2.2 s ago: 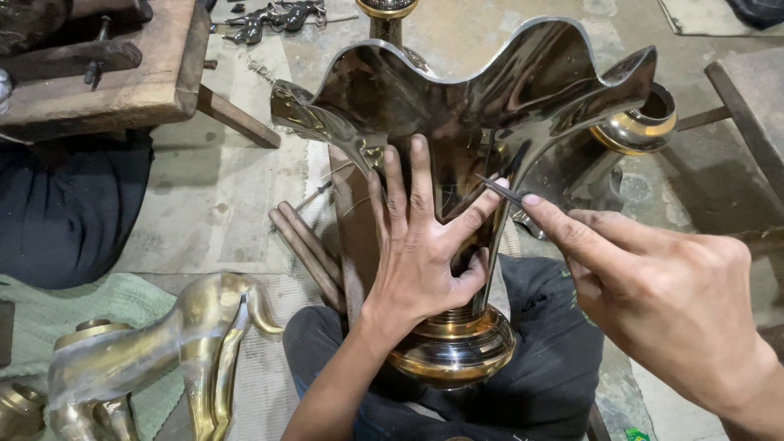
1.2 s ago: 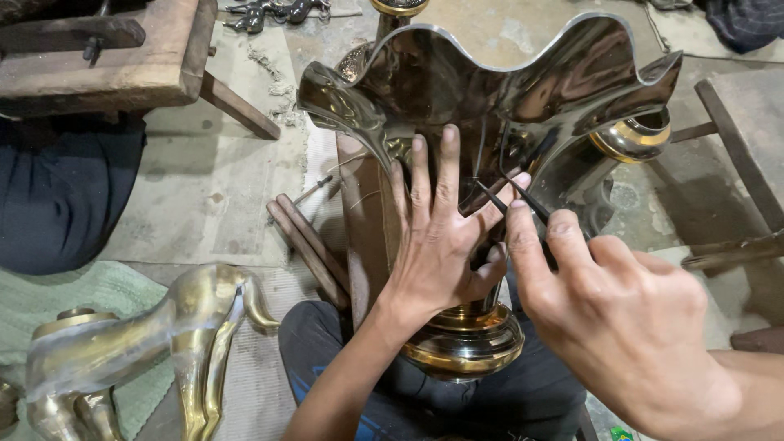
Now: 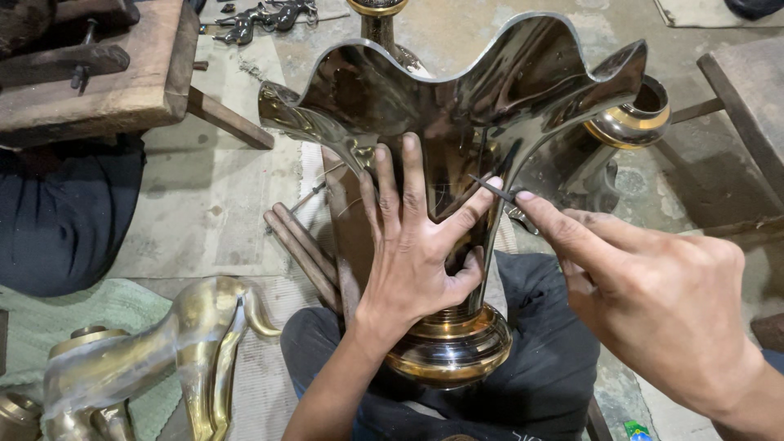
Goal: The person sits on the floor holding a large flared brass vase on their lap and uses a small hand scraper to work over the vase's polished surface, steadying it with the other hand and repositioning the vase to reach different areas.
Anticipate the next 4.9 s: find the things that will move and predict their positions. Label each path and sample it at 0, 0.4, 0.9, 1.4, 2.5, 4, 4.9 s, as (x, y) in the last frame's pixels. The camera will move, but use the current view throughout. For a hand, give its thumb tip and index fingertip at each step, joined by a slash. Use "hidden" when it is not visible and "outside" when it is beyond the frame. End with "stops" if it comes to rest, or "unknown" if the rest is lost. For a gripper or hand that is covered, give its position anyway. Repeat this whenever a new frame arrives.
two-pronged metal divider tool: (514, 198) (508, 202) (501, 215) (501, 213) (505, 207) (527, 215) (522, 197)
left hand: (473, 254)/(495, 187) (474, 253)/(498, 188) (490, 245)/(502, 179) (498, 248)/(501, 175) (411, 98)/(339, 79) (399, 85)/(331, 97) (384, 94)/(312, 101)
right hand: (572, 257)/(524, 198) (575, 264)/(520, 203) (531, 270)/(496, 213) (522, 274)/(484, 214) (527, 262)/(499, 185) (540, 257)/(528, 193) (558, 214)/(526, 178)

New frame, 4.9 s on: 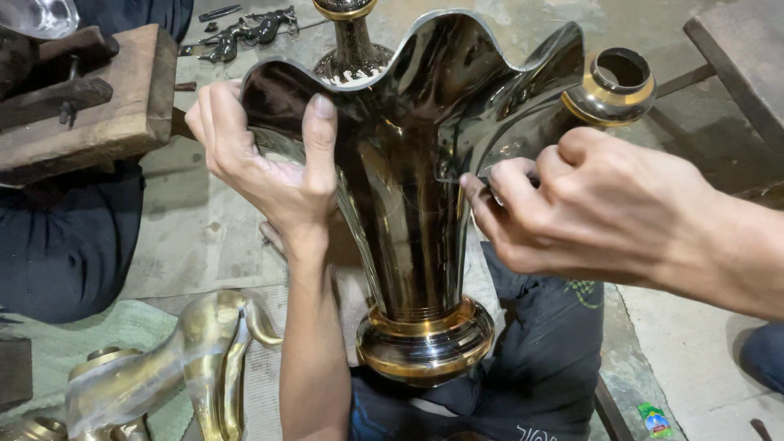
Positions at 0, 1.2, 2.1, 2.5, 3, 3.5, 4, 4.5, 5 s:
large dark flared brass vase: (414, 186) (408, 194) (406, 198) (420, 200) (434, 192) (434, 189) stops
two-pronged metal divider tool: (488, 187) (633, 104) (355, 80) (448, 111) (578, 211) (545, 213) (544, 213) (533, 212) (505, 213)
left hand: (330, 100)/(266, 113) (410, 258)/(332, 186) (370, 242)/(398, 212) (461, 255)/(383, 166) (466, 254)/(471, 200) (465, 251)/(483, 191) (467, 249)/(486, 190) (467, 247)/(487, 189) (473, 245)/(492, 179)
right hand: (525, 201)/(489, 168) (583, 124)/(600, 73) (382, 79)/(378, 40) (458, 107)/(463, 71) (563, 233)/(578, 182) (542, 236)/(550, 190) (542, 238)/(547, 189) (540, 238)/(537, 191) (543, 257)/(501, 206)

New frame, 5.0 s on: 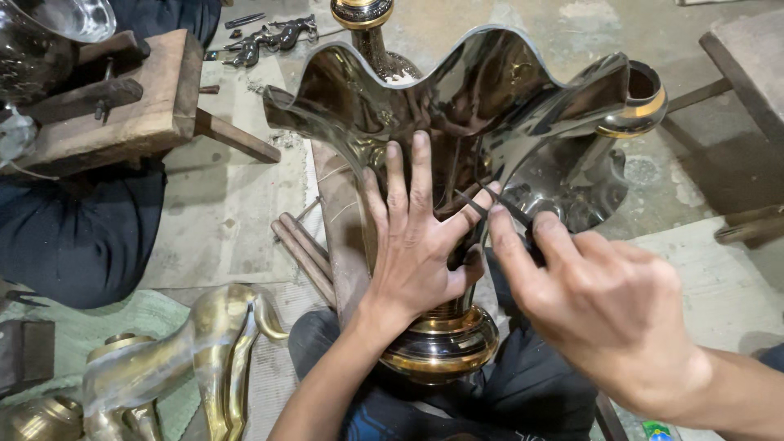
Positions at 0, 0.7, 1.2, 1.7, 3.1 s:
two-pronged metal divider tool: (508, 218) (523, 210) (517, 206) (511, 215) (509, 210)
right hand: (544, 263)/(505, 211) (544, 252)/(527, 199) (552, 251)/(527, 198) (545, 264)/(501, 207) (557, 267)/(515, 207)

